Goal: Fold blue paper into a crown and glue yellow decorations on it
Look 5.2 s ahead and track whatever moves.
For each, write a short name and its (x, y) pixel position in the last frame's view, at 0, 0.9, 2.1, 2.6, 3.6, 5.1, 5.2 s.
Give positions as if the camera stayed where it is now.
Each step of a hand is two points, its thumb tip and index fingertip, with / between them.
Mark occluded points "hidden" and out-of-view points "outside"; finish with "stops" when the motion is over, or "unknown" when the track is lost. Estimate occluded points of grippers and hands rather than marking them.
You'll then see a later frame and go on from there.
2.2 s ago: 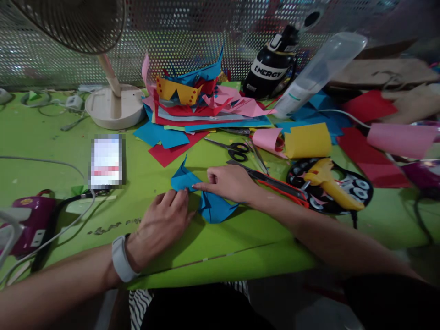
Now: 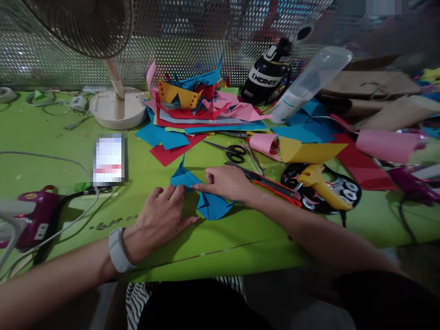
blue folded paper crown: (199, 192) (200, 192) (200, 192) (199, 191) (196, 190) (185, 150) (190, 143)
left hand: (195, 219)/(184, 196) (195, 222)/(178, 205) (192, 195)/(176, 201) (189, 202)/(169, 205) (180, 168)/(177, 165) (160, 148)/(161, 155) (164, 151)/(164, 153)
right hand: (191, 187)/(211, 185) (192, 194)/(210, 188) (192, 194)/(212, 187) (191, 191)/(210, 185) (209, 196)/(212, 199) (210, 164)/(210, 165) (214, 157)/(213, 160)

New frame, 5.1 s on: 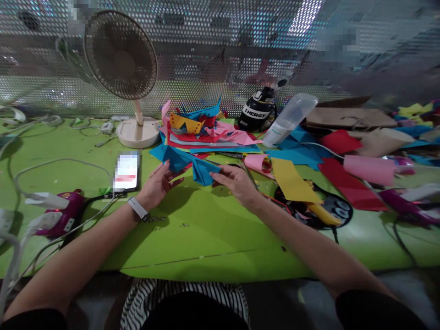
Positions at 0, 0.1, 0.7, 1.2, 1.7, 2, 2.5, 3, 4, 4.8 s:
blue folded paper crown: (191, 164) (195, 158) (207, 169) (207, 174) (189, 167) (190, 168) (191, 170) (195, 174) stops
metal tweezers: (248, 171) (248, 171) (248, 171) (248, 171) (245, 169) (243, 167) (239, 165) (234, 155) (248, 153) (243, 199)
left hand: (171, 161)/(172, 167) (175, 164)/(174, 166) (184, 172)/(185, 172) (190, 180)/(186, 164) (170, 171)/(166, 158) (174, 169)/(172, 155) (185, 173)/(184, 156) (188, 172)/(187, 165) (182, 174)/(181, 168) (183, 174)/(180, 166)
right hand: (210, 175)/(211, 177) (214, 170)/(214, 173) (204, 189)/(195, 185) (195, 200)/(189, 200) (247, 174)/(253, 173) (253, 171)/(255, 174) (237, 167)/(236, 168) (222, 160)/(223, 163) (238, 152)/(234, 160) (232, 199)/(225, 195)

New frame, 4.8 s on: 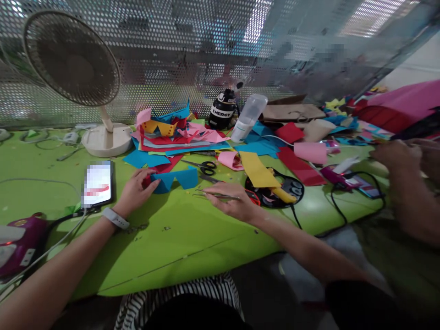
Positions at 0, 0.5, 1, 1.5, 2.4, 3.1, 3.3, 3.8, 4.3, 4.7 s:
metal tweezers: (217, 195) (212, 203) stops
yellow hot glue gun: (280, 193) (280, 193) (280, 193) (280, 193) (280, 193) (267, 177) (275, 171) (174, 186) (152, 189) (151, 190)
yellow paper sheet: (258, 171) (258, 171) (258, 171) (257, 168) (252, 148) (256, 150) stops
left hand: (159, 180)/(157, 172) (159, 179)/(156, 172) (159, 179)/(156, 173) (160, 179)/(157, 172) (160, 179)/(158, 172) (157, 178)/(154, 176) (158, 178)/(155, 175) (163, 191)/(159, 174) stops
right hand: (208, 197)/(201, 195) (223, 197)/(203, 190) (252, 184)/(241, 183) (268, 187)/(263, 173) (248, 147)/(249, 140) (267, 183)/(276, 176) (272, 176)/(278, 173) (183, 191)/(194, 191) (173, 196)/(187, 195) (173, 195)/(186, 195)

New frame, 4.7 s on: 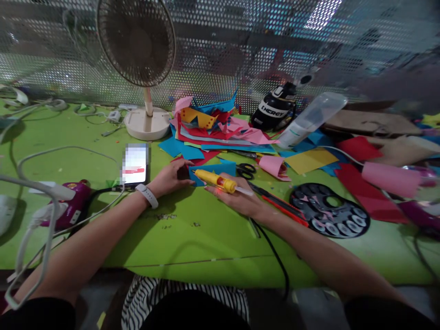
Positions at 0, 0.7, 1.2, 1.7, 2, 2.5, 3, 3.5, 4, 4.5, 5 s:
metal tweezers: (254, 228) (254, 228) (254, 228) (254, 228) (254, 228) (254, 228) (250, 197) (290, 185) (282, 191) (266, 192) (263, 194)
yellow hot glue gun: (217, 181) (217, 180) (225, 180) (326, 178) (329, 195) (322, 197) (330, 204) stops
right hand: (208, 188)/(221, 191) (207, 188)/(220, 190) (213, 187)/(224, 192) (304, 180)/(316, 185) (313, 198)/(327, 194) (318, 189)/(315, 186) (250, 209)/(259, 216) (289, 191)/(282, 183) (260, 189)/(255, 193) (246, 191)/(241, 186) (245, 193)/(239, 190)

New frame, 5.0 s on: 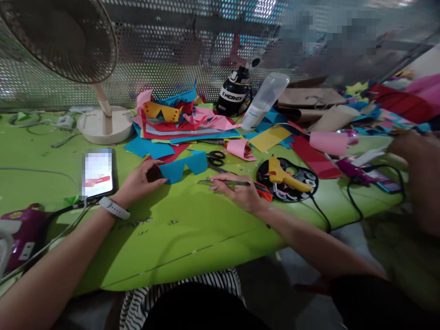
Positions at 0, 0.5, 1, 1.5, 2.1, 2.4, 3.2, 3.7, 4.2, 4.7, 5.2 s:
metal tweezers: (225, 182) (194, 187) (188, 186) (188, 186) (187, 186) (186, 185) (189, 163) stops
right hand: (214, 184)/(209, 182) (185, 186)/(177, 185) (180, 187)/(172, 186) (179, 187)/(172, 185) (178, 187)/(173, 186) (178, 187)/(172, 184) (184, 160)/(186, 162) stops

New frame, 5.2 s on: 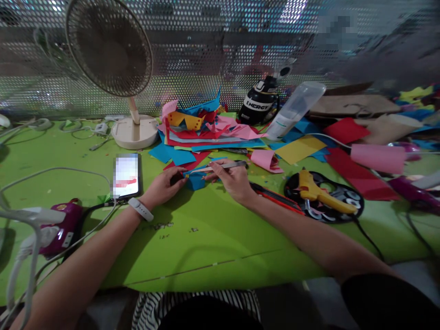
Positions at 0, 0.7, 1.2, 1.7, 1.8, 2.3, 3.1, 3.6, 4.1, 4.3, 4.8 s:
metal tweezers: (216, 168) (229, 163) (269, 172) (251, 209) stops
yellow hot glue gun: (321, 193) (321, 193) (321, 193) (321, 193) (321, 193) (321, 193) (321, 193) (321, 193) (315, 188) (314, 187) (304, 170)
left hand: (187, 180)/(189, 172) (191, 181)/(191, 172) (192, 175)/(187, 178) (196, 180)/(190, 165) (195, 179)/(190, 163) (187, 171)/(185, 166) (182, 165)/(184, 164) (186, 175)/(188, 167) (189, 185)/(188, 170) (190, 187)/(189, 171) (189, 189)/(190, 171)
right hand: (209, 164)/(210, 168) (218, 158)/(217, 163) (248, 174)/(240, 170) (260, 205)/(238, 199) (267, 202)/(249, 195) (300, 191)/(288, 185) (247, 226)/(242, 206) (273, 210)/(257, 201) (318, 199)/(317, 187) (316, 198)/(318, 188) (297, 184)/(302, 175)

